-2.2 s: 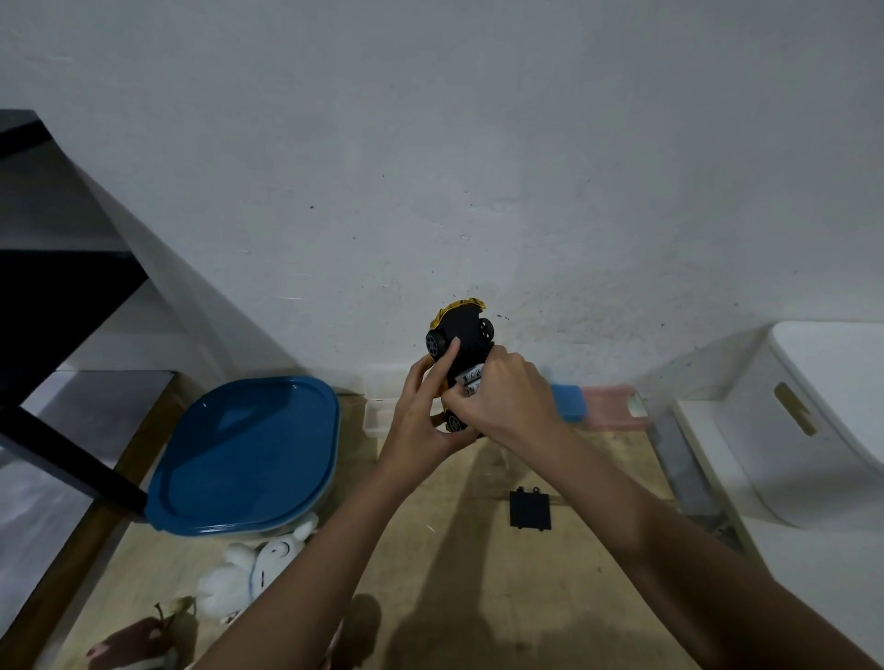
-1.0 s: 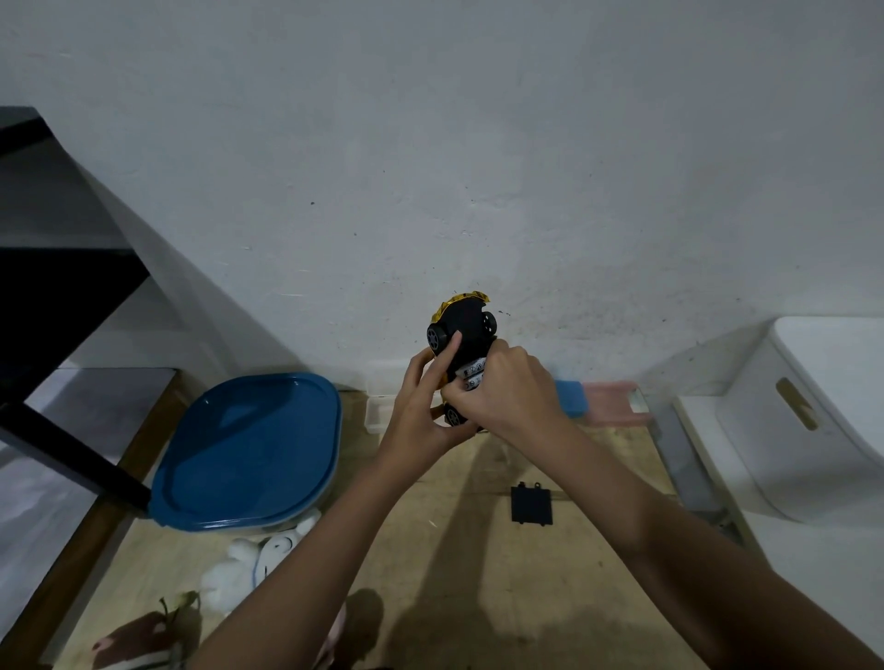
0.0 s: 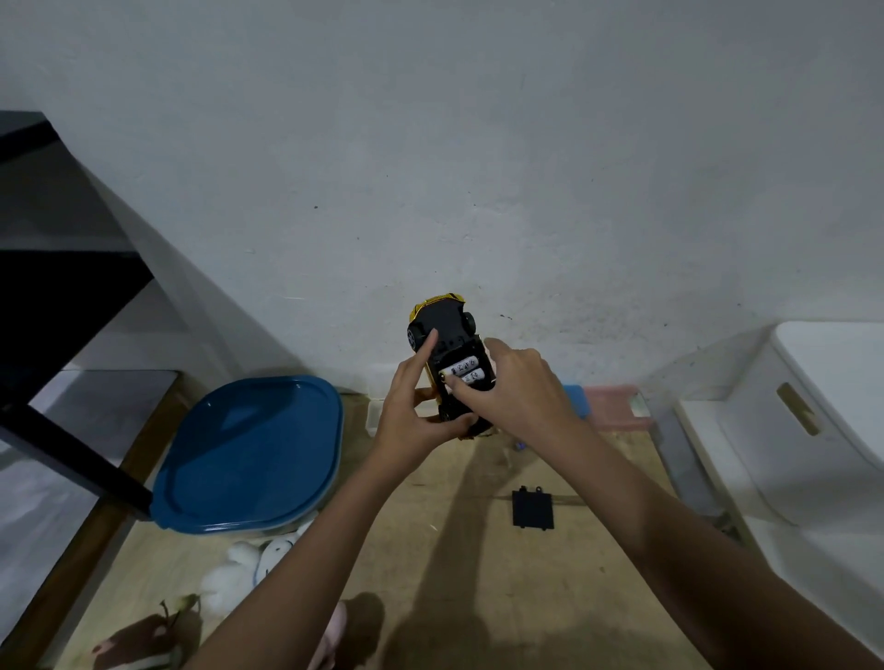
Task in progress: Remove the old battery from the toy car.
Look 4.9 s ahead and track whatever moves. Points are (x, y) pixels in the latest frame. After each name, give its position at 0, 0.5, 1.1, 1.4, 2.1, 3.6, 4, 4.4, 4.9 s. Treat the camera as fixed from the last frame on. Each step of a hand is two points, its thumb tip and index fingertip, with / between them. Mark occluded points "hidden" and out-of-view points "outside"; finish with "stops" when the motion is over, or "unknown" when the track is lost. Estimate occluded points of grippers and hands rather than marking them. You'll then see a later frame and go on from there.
gold and black toy car: (452, 362) (455, 371) (444, 355) (441, 349) (442, 335) (442, 347) (443, 349) (439, 345) (448, 363)
white AA battery: (460, 367) (465, 365) (507, 378) (529, 385) (521, 370) (517, 387) (520, 390) (522, 379) (520, 374)
left hand: (474, 417)/(437, 331) (470, 421)/(440, 334) (465, 404)/(419, 320) (467, 394)/(415, 313) (460, 355)/(417, 281) (475, 376)/(403, 277) (450, 370)/(405, 284) (447, 366)/(390, 289) (466, 369)/(416, 320)
right hand: (450, 371)/(475, 354) (457, 358)/(456, 352) (519, 302)/(516, 328) (513, 324)/(515, 347) (481, 357)/(477, 342) (472, 383)/(473, 354) (476, 379)/(477, 353) (482, 366)/(477, 344) (490, 358)/(478, 340)

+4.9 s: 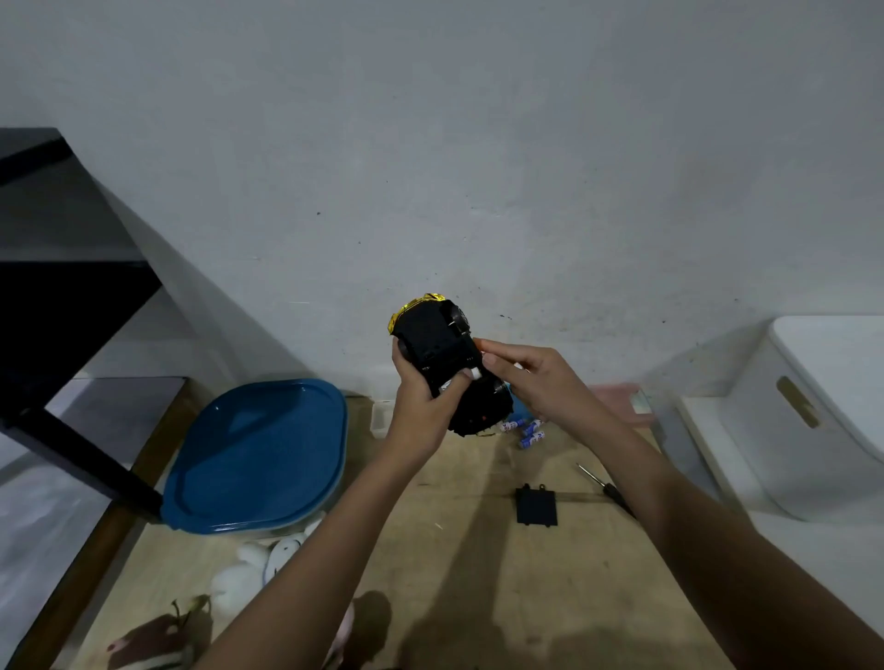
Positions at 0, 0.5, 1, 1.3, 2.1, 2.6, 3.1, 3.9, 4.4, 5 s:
gold and black toy car: (449, 362) (446, 367) (443, 374) (441, 375) (448, 388) (445, 356) (454, 331) (479, 349) (478, 345) (487, 354)
white AA battery: (519, 372) (518, 368) (517, 373) (515, 374) hidden hidden (545, 392) (546, 382) (547, 376) (548, 370)
left hand: (466, 368)/(417, 321) (470, 378)/(420, 339) (476, 377)/(427, 357) (476, 378)/(431, 366) (464, 394)/(435, 378) (419, 337)/(411, 323) (421, 337)/(415, 322) (480, 398)/(457, 326) (481, 400)/(465, 329) (487, 410)/(479, 336)
right hand: (489, 357)/(477, 339) (479, 363)/(467, 341) (475, 368)/(461, 347) (472, 372)/(458, 350) (482, 378)/(466, 367) (535, 312)/(512, 322) (537, 304)/(520, 355) (532, 300)/(519, 319) (504, 316)/(515, 316) (510, 332)/(534, 336)

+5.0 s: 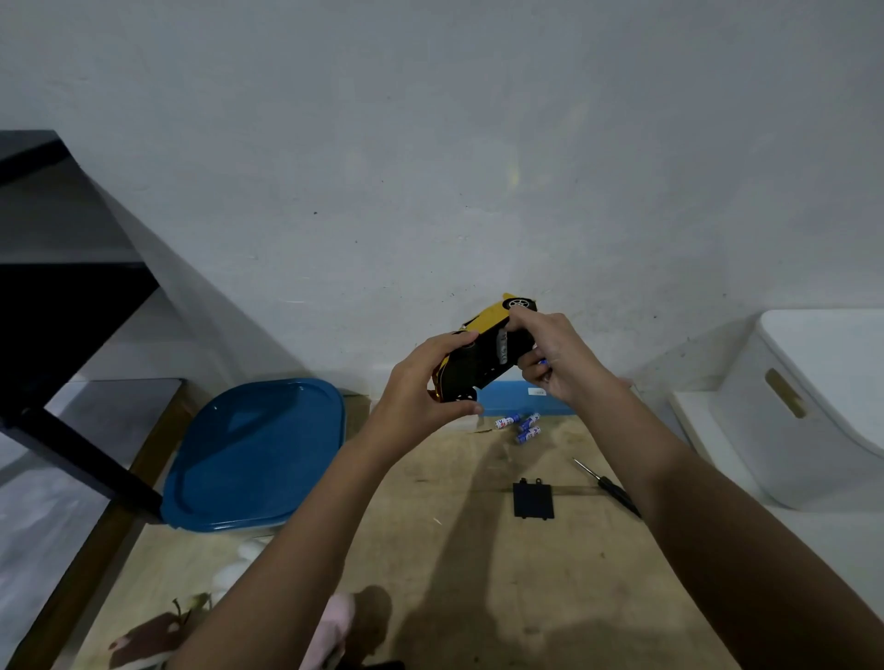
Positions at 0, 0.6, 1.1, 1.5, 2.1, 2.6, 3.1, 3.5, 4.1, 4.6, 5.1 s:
gold and black toy car: (482, 348) (479, 347) (484, 343) (482, 343) (463, 347) (471, 333) (451, 323) (444, 327) (433, 328) (440, 335) (423, 372)
white AA battery: (541, 363) (536, 361) (540, 359) (540, 362) (542, 347) (554, 339) (533, 345) (530, 343) (506, 348) (510, 349) (549, 356)
white AA battery: (501, 345) (501, 345) (501, 345) (501, 345) (501, 345) (501, 345) (501, 345) (501, 345) (451, 323) (461, 326) (511, 325)
left hand: (483, 403)/(475, 330) (479, 402)/(469, 328) (488, 397)/(475, 323) (485, 398)/(477, 324) (449, 397)/(440, 322) (455, 360)/(416, 284) (443, 359)/(397, 279) (442, 362)/(398, 286) (437, 361)/(389, 289) (448, 370)/(404, 295) (458, 395)/(415, 332)
right hand: (504, 326)/(528, 331) (502, 327)/(522, 329) (504, 319)/(522, 321) (510, 327)/(526, 328) (497, 346)/(501, 300) (502, 335)/(513, 309) (479, 335)/(499, 304) (480, 334)/(499, 290) (452, 366)/(462, 292) (462, 336)/(473, 312) (509, 334)/(525, 313)

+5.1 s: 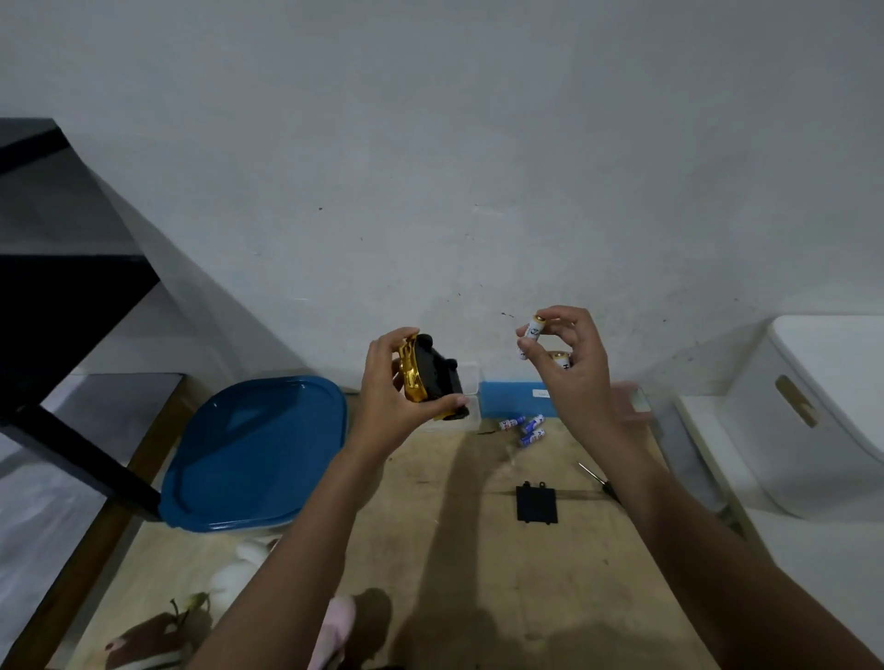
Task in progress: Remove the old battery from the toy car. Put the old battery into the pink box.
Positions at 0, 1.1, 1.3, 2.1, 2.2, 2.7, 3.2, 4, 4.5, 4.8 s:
gold and black toy car: (431, 374) (460, 486) (466, 479) (479, 431) stops
white AA battery: (561, 361) (573, 443) (586, 441) (645, 440) (644, 439) hidden hidden (651, 442) (632, 417) (629, 402)
white AA battery: (532, 333) (565, 430) (580, 432) hidden hidden hidden hidden (653, 427) (636, 404) (629, 395)
pink plastic box: (628, 403) (628, 403) (628, 403) (618, 389) (618, 389) (621, 387) (623, 387) (639, 393) stops
left hand: (466, 399)/(423, 333) (482, 457)/(431, 438) (484, 450)/(438, 422) (610, 411)/(611, 382) (612, 409)/(611, 381) (615, 409)/(612, 380) (610, 419)/(612, 377) (617, 387)/(615, 377) stops
right hand: (520, 337)/(537, 316) (551, 418)/(552, 421) (567, 422)/(571, 423) (628, 418)/(626, 408) (629, 416)/(630, 408) (636, 403)/(631, 397) (637, 392)/(633, 390) (658, 417)/(650, 413) (633, 406)/(622, 397) (636, 405)/(628, 395)

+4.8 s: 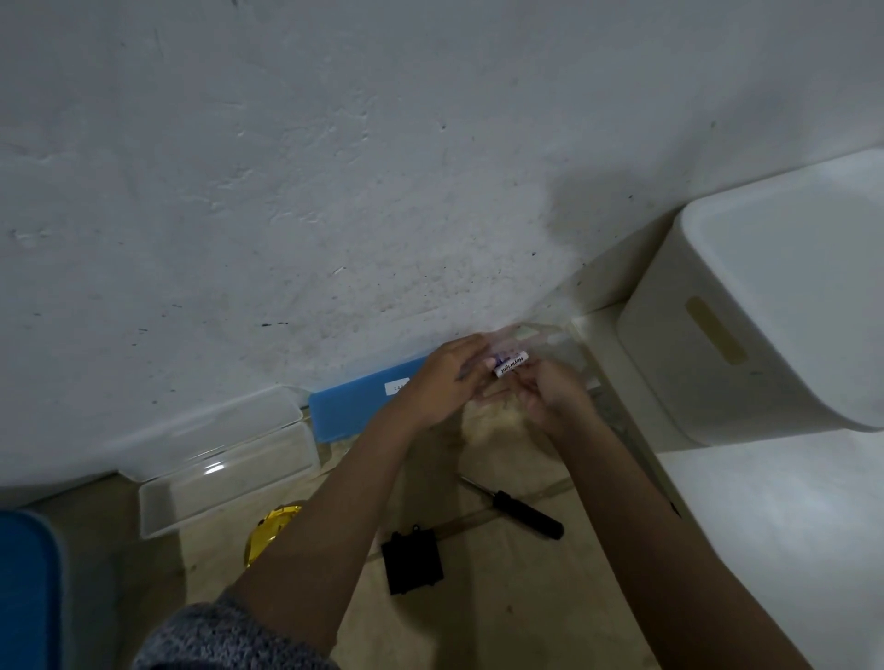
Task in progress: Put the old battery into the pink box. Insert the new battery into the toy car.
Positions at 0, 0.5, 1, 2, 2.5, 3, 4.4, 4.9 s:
gold and black toy car: (272, 535) (272, 535) (272, 535) (269, 621) (179, 617) outside outside outside
pink plastic box: (517, 362) (502, 362) (502, 362) (500, 373) stops
blue and white AA battery: (393, 433) (393, 433) (393, 433) (330, 470) (276, 501) (28, 618) hidden hidden
left hand: (490, 362)/(486, 336) (500, 389)/(496, 353) (508, 391)/(501, 353) (311, 603)/(259, 519) (185, 540)/(175, 480) (64, 582)/outside outside outside
right hand: (519, 373)/(506, 368) (535, 383)/(527, 365) (532, 384)/(524, 370) (389, 476)/(373, 453) (294, 493)/(285, 484) (111, 498)/(153, 486) (22, 591)/outside (86, 542)/(72, 513)

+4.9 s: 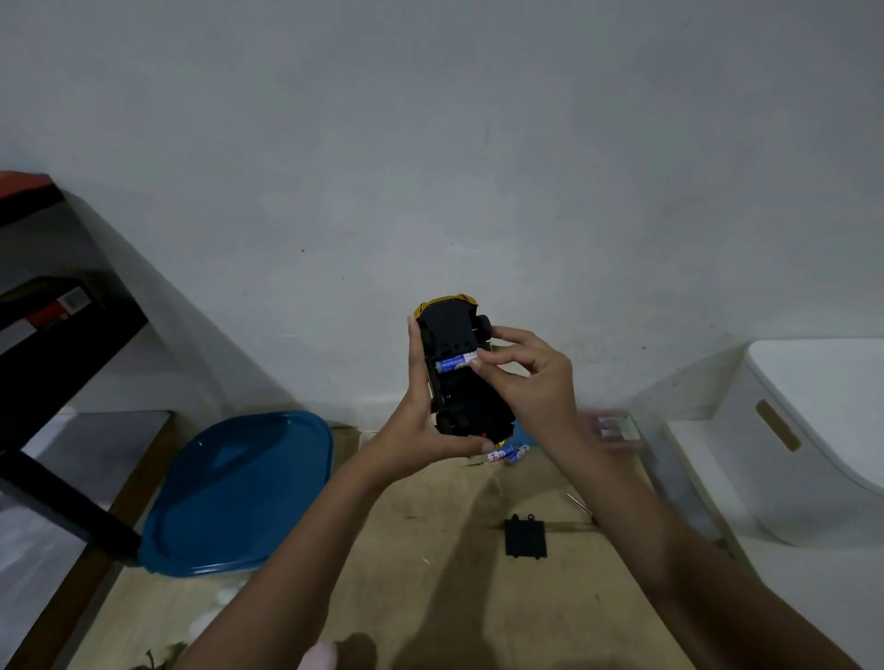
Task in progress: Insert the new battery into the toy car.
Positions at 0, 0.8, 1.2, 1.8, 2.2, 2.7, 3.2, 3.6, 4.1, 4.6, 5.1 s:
gold and black toy car: (461, 369) (415, 438) (413, 451) (428, 423) (449, 401) (446, 398) (443, 371) (448, 387) (443, 420) (440, 436) (443, 409)
blue and white AA battery: (457, 362) (421, 397) stops
blue and white AA battery: (500, 453) (500, 453) (481, 440) (433, 405) (440, 402) (437, 396) (440, 373) (446, 386) (445, 404) stops
blue and white AA battery: (517, 455) (517, 455) (517, 455) (517, 455) (517, 455) (517, 455) (517, 455) (517, 455) (517, 455) (533, 504) (470, 408)
left hand: (485, 441)/(416, 316) (432, 488)/(382, 396) (438, 497)/(379, 411) (455, 475)/(392, 377) (473, 460)/(422, 344) (461, 455)/(418, 343) (463, 429)/(410, 320) (470, 444)/(417, 337) (465, 473)/(416, 375) (457, 485)/(412, 394) (466, 458)/(413, 372)
right hand: (475, 360)/(478, 347) (518, 462)/(499, 446) (509, 470)/(485, 453) (439, 402)/(435, 392) (449, 401)/(442, 393) (445, 399)/(438, 395) (431, 376)/(457, 323) (436, 392)/(460, 342) (486, 432)/(498, 397) (541, 505)/(517, 488) (472, 404)/(484, 397)

